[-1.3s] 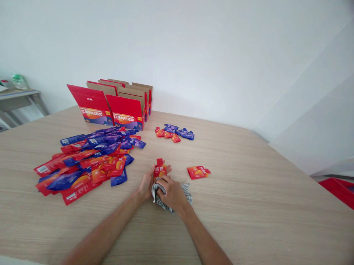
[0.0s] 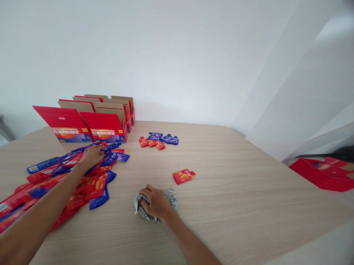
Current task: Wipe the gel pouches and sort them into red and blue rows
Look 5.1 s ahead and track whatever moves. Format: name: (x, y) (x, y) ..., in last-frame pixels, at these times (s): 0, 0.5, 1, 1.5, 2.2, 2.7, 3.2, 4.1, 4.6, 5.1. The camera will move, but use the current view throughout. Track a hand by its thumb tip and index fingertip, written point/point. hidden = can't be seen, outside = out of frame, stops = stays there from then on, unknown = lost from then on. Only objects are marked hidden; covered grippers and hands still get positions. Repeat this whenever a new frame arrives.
striped cloth: (154, 205) (152, 202) (153, 204) (155, 199) (162, 192) (166, 190) (155, 199) (162, 192) (162, 192) (165, 191)
red gel pouch: (160, 146) (160, 146) (160, 150) (150, 163) (151, 185) (151, 191) (148, 186) (143, 178) (144, 179) (150, 195)
left hand: (103, 152)/(104, 148) (151, 156)/(156, 149) (163, 154)/(162, 152) (150, 166)/(150, 157) (148, 187)/(151, 185) (150, 188)/(155, 183) unknown
right hand: (142, 201)/(139, 195) (140, 199)/(139, 194) (139, 200)/(139, 194) (145, 193)/(142, 188) (156, 185)/(152, 181) (161, 182)/(156, 179) (149, 193)/(144, 190) (159, 186)/(154, 184) (159, 186)/(155, 185) (161, 182)/(156, 179)

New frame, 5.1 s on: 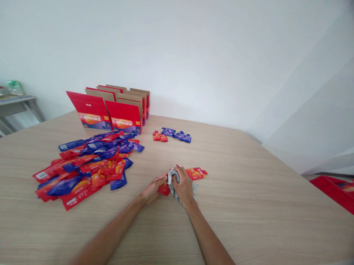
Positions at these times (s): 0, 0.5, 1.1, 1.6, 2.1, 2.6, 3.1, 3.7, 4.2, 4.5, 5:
striped cloth: (179, 184) (172, 189) (166, 198) (168, 195) (164, 195) (163, 194) (162, 193) (166, 190) (167, 187) (181, 182) (169, 187)
red gel pouch: (166, 185) (165, 175) (159, 167) (112, 138) hidden hidden hidden hidden hidden hidden hidden
blue gel pouch: (183, 137) (183, 137) (183, 137) (183, 137) (183, 137) (183, 137) (181, 144) (165, 162) (164, 175) (166, 184) (160, 176)
left hand: (169, 177)/(173, 175) (164, 172)/(166, 174) (163, 171)/(161, 170) (110, 145)/(113, 137) (125, 143)/(124, 139) (181, 140)/(183, 136) (181, 149)/(179, 145) (165, 158)/(167, 156) (159, 176)/(159, 179) (165, 180)/(170, 179) (159, 175)/(163, 175)
right hand: (175, 175)/(171, 171) (166, 181)/(161, 177) (156, 190)/(151, 186) (157, 188)/(154, 184) (152, 191)/(150, 185) (148, 195)/(148, 187) (148, 194)/(149, 186) (157, 184)/(155, 179) (162, 181)/(159, 176) (177, 173)/(174, 168) (162, 182)/(158, 177)

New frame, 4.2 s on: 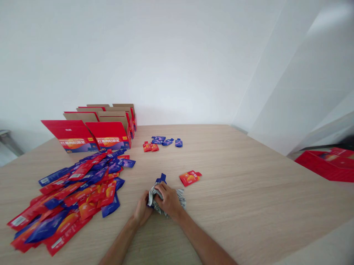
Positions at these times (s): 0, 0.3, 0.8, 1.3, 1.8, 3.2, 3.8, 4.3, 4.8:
striped cloth: (164, 200) (177, 191) (165, 199) (161, 206) (170, 194) (166, 199) (170, 198) (169, 199) (162, 209)
blue gel pouch: (158, 188) (161, 198) (154, 190) (152, 187) (158, 196) (149, 196) (155, 208) (154, 209) (149, 197)
left hand: (153, 191)/(154, 194) (159, 194)/(165, 191) (152, 189)/(157, 188) (150, 188)/(155, 184) (155, 191)/(160, 185) (146, 182)/(154, 180) (157, 187)/(164, 186) (157, 188)/(163, 186) (149, 181)/(159, 181)
right hand: (157, 194)/(153, 190) (171, 183)/(167, 178) (158, 195)/(153, 192) (151, 204)/(147, 202) (164, 189)/(159, 186) (160, 195)/(157, 195) (163, 192)/(158, 190) (162, 192)/(156, 190) (151, 205)/(147, 204)

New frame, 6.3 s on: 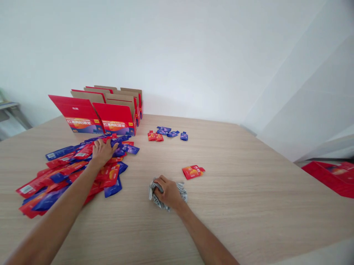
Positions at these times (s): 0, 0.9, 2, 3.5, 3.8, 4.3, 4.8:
striped cloth: (165, 194) (162, 197) (165, 191) (173, 186) (162, 199) (166, 195) (162, 198)
blue gel pouch: (173, 134) (173, 134) (157, 162) (159, 193) (153, 177) stops
left hand: (117, 144)/(108, 142) (171, 139)/(174, 134) (159, 164)/(163, 157) (161, 177)/(168, 182) (151, 169)/(159, 174) (155, 175)/(154, 174) (150, 169)/(158, 166)
right hand: (156, 188)/(152, 184) (148, 195)/(148, 188) (157, 185)/(153, 181) (168, 178)/(163, 175) (152, 194)/(148, 192) (159, 189)/(155, 187) (153, 193)/(149, 192)

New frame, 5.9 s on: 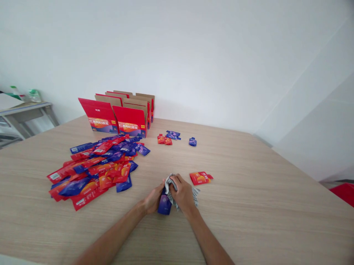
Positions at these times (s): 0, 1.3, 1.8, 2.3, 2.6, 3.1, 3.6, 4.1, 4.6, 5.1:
striped cloth: (178, 192) (169, 203) (169, 203) (167, 204) (165, 203) (167, 203) (164, 202) (165, 203) (173, 193) (174, 192)
blue gel pouch: (165, 201) (154, 177) (121, 140) hidden hidden hidden hidden hidden hidden hidden
blue gel pouch: (192, 141) (192, 141) (192, 141) (192, 141) (192, 141) (192, 141) (193, 149) (181, 157) (168, 163) (164, 175)
left hand: (168, 180)/(177, 183) (152, 165)/(160, 162) (127, 143)/(122, 137) (126, 143)/(125, 140) (152, 149)/(156, 147) (188, 150)/(193, 143) (191, 154)/(191, 149) (176, 161)/(179, 155) (168, 171)/(172, 165) (163, 176)/(166, 179)
right hand: (172, 183)/(167, 180) (157, 201)/(154, 198) (156, 202)/(154, 197) (155, 205)/(152, 197) (153, 205)/(150, 197) (149, 208)/(148, 198) (149, 207)/(148, 197) (153, 205)/(150, 198) (167, 188)/(164, 184) (167, 187)/(163, 184)

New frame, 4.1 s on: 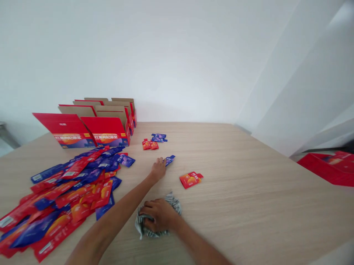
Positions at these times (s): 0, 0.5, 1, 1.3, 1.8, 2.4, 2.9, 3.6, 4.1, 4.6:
striped cloth: (157, 217) (163, 206) (164, 204) (168, 196) (161, 210) (162, 212) (165, 208) (168, 202) (161, 213) (165, 207)
blue gel pouch: (169, 160) (155, 172) (152, 187) (157, 194) (150, 187) (152, 189) (150, 193) (154, 200) (152, 191) (153, 199)
left hand: (164, 167)/(167, 159) (156, 181)/(160, 173) (150, 188)/(154, 191) (153, 192)/(156, 195) (147, 190)/(155, 193) (151, 191)/(157, 191) (153, 192)/(153, 184) (154, 193)/(159, 194) (152, 187)/(160, 189) (154, 190)/(157, 193)
right hand: (143, 223)/(139, 216) (156, 201)/(151, 197) (156, 200)/(151, 198) (162, 192)/(157, 189) (153, 207)/(148, 206) (153, 209)/(148, 209) (158, 203)/(153, 202) (160, 195)/(155, 193) (150, 209)/(146, 209) (157, 200)/(152, 199)

